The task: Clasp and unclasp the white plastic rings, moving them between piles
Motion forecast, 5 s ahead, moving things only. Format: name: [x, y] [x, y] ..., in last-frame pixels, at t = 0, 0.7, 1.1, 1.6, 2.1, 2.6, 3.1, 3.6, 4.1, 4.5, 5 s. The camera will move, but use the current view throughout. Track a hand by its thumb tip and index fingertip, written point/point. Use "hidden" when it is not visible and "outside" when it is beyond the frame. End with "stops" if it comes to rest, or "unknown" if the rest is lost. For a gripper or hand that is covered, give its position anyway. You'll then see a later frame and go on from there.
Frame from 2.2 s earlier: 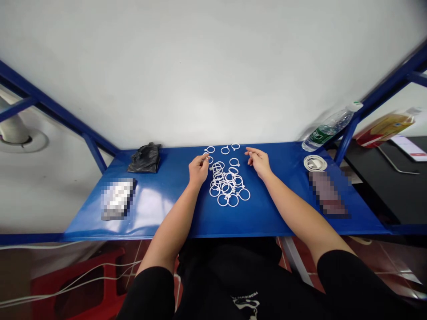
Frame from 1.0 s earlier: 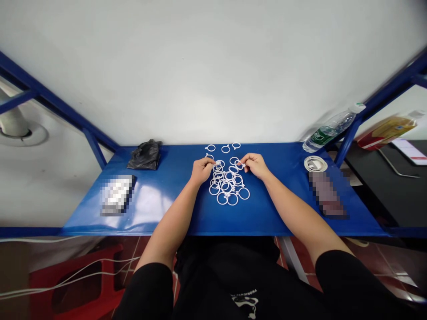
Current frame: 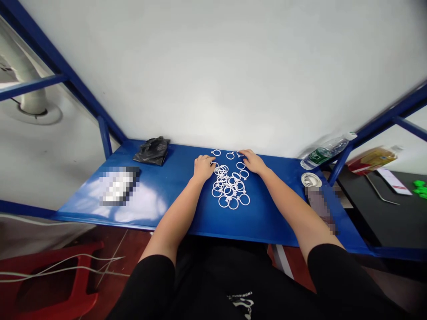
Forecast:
white plastic ring: [213, 163] [210, 159] [206, 155] [206, 154] [208, 158] [214, 166] [208, 169] stops
white plastic ring: [240, 153] [256, 158] [256, 157] [257, 158] [254, 161] [251, 164] [237, 169] stops
white plastic ring: [217, 152] [217, 152] [217, 152] [217, 152] [217, 152] [217, 152] [217, 152] [212, 151] [201, 153] [203, 154] [205, 153]
white plastic ring: [230, 156] [230, 156] [230, 156] [230, 156] [230, 156] [230, 156] [230, 156] [233, 161] [269, 166] [265, 164] [264, 165]
left hand: [214, 163]/[217, 161] [212, 156]/[210, 155] [205, 155]/[206, 152] [205, 157]/[207, 153] [203, 159]/[209, 158] [208, 162]/[214, 163] [211, 152]/[210, 151] [212, 150]/[211, 151] [198, 145]/[196, 148] [202, 151]/[201, 147] [202, 152]/[203, 149]
right hand: [245, 159]/[239, 153] [257, 156]/[256, 152] [260, 156]/[258, 155] [259, 158]/[257, 157] [261, 161]/[259, 161] [255, 162]/[254, 160] [242, 155]/[241, 153] [233, 159]/[237, 158] [270, 162]/[272, 163] [269, 161]/[269, 160] [271, 166]/[271, 166]

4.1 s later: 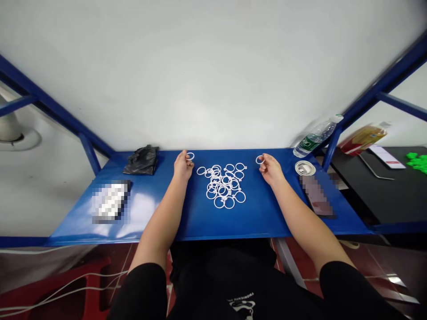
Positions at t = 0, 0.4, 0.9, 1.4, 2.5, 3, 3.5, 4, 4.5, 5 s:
white plastic ring: [190, 156] [192, 157] [194, 156] [193, 154] [211, 161] hidden hidden hidden hidden hidden
white plastic ring: [260, 160] [256, 159] [255, 160] [255, 158] [229, 168] hidden hidden hidden hidden hidden
pile of white plastic rings: [223, 186] [223, 186] [223, 186] [223, 186] [224, 187] [224, 187] [225, 188] [225, 182] [223, 176] [220, 167]
left hand: [186, 149]/[185, 152] [192, 155]/[191, 150] [192, 156]/[192, 152] [191, 160]/[189, 156] [220, 169]/[219, 164] [226, 177]/[224, 167] [222, 202]/[228, 171] [228, 193]/[228, 167] [227, 176]/[225, 163] [221, 166]/[219, 156]
right hand: [260, 155]/[263, 156] [260, 155]/[260, 154] [262, 160]/[262, 159] [260, 164]/[262, 161] [231, 189]/[228, 171] [231, 189]/[227, 174] [234, 197]/[224, 177] [225, 194]/[222, 172] [223, 183]/[222, 166] [218, 173]/[219, 156]

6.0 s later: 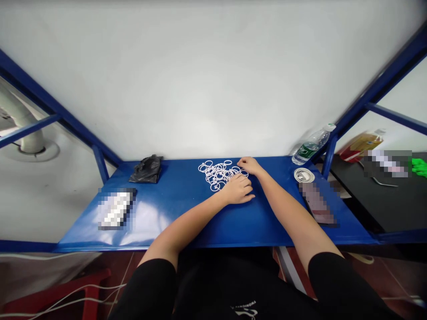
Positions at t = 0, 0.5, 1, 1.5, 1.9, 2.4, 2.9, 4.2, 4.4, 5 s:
pile of white plastic rings: [220, 174] [218, 174] [211, 173] [193, 177] [192, 181] stops
white plastic ring: [228, 163] [227, 160] [246, 162] [232, 176] [235, 180] [232, 178] [233, 179] [242, 172] stops
white plastic ring: hidden hidden hidden hidden hidden hidden hidden [206, 178] [208, 178] [231, 177]
left hand: [255, 197]/[251, 191] [260, 184]/[262, 178] [244, 176]/[239, 166] [222, 176]/[219, 169] [231, 178]/[233, 177] [232, 180]/[233, 180] [232, 180]/[232, 181] [207, 180]/[208, 179] [211, 181]/[210, 181] [234, 182]/[236, 180]
right hand: [238, 164]/[237, 166] [228, 164]/[227, 163] [245, 165]/[246, 165] [232, 175]/[233, 174] [233, 177]/[231, 177] [234, 179]/[231, 179] [234, 180]/[232, 181] [244, 172]/[242, 170] [239, 176]/[236, 175] [235, 181]/[231, 181]

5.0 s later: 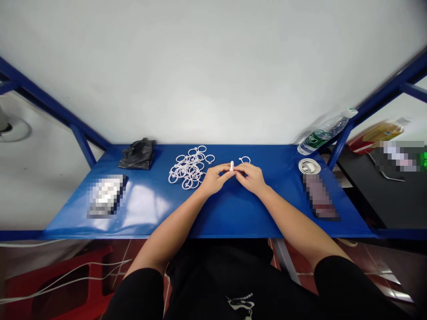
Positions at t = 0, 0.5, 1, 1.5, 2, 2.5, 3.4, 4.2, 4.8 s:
white plastic ring: [232, 166] [233, 169] [232, 171] [244, 162] [248, 164] [250, 163] [255, 163] stops
white plastic ring: [209, 159] [209, 159] [209, 159] [209, 159] [209, 159] [216, 161] [230, 171] [234, 172] [248, 167]
left hand: [234, 172]/[236, 169] [232, 173]/[233, 173] [232, 174]/[231, 175] [222, 164]/[222, 164] [211, 165]/[211, 163] [221, 164]/[220, 164] [230, 171]/[230, 171] [230, 171]/[231, 171] [201, 161]/[203, 160]
right hand: [235, 170]/[231, 170] [234, 171]/[230, 172] [233, 171]/[231, 172] [244, 160]/[242, 161] [243, 163]/[242, 158] [238, 165]/[237, 161] [233, 172]/[231, 172] [237, 169]/[234, 169] [240, 166]/[236, 167]

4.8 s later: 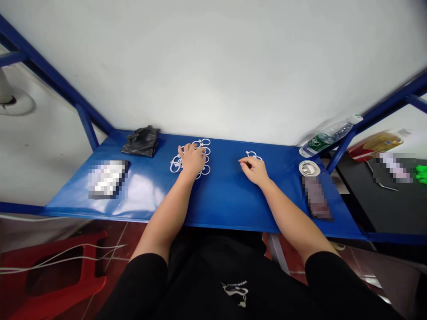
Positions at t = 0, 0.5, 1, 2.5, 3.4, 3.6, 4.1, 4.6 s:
white plastic ring: [206, 151] [229, 156] [236, 160] [235, 170] [236, 159] [237, 163] [237, 163] [235, 166]
left hand: [204, 154]/[206, 153] [227, 160]/[228, 160] [232, 165]/[233, 159] [234, 168]/[233, 168] [241, 178]/[241, 155] [241, 180]/[242, 156] [244, 181]/[242, 155] [224, 155]/[219, 147]
right hand: [243, 162]/[238, 162] [238, 166]/[235, 162] [236, 166]/[232, 166] [236, 166]/[233, 169] [247, 158]/[248, 153] [240, 163]/[240, 157] [240, 163]/[237, 155] [236, 166]/[233, 159]

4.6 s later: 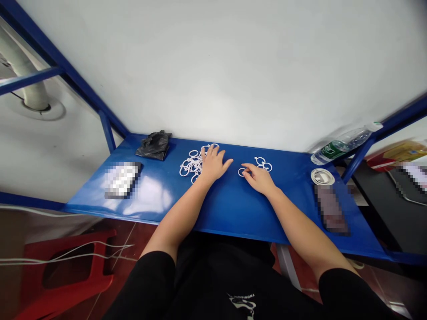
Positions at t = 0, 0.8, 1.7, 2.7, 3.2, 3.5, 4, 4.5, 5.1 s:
white plastic ring: [243, 172] [260, 165] stops
white plastic ring: hidden [222, 161] [241, 170] [255, 171] [256, 170] hidden hidden hidden hidden
white plastic ring: [214, 147] [214, 147] [214, 147] [224, 154] [230, 159] [252, 164] [255, 170] [246, 177] [244, 175]
left hand: [232, 161]/[227, 153] [219, 161]/[224, 161] [242, 171]/[243, 173] [230, 163]/[229, 158] [236, 172]/[239, 163] [249, 186]/[257, 174] [248, 182]/[251, 176] [245, 171]/[245, 173] [241, 170]/[242, 172]
right hand: [244, 172]/[241, 165] [255, 164]/[255, 162] [245, 172]/[242, 172] [254, 166]/[251, 165] [258, 163]/[256, 161] [261, 160]/[253, 162] [254, 163]/[253, 163] [247, 170]/[243, 167] [247, 170]/[242, 166]

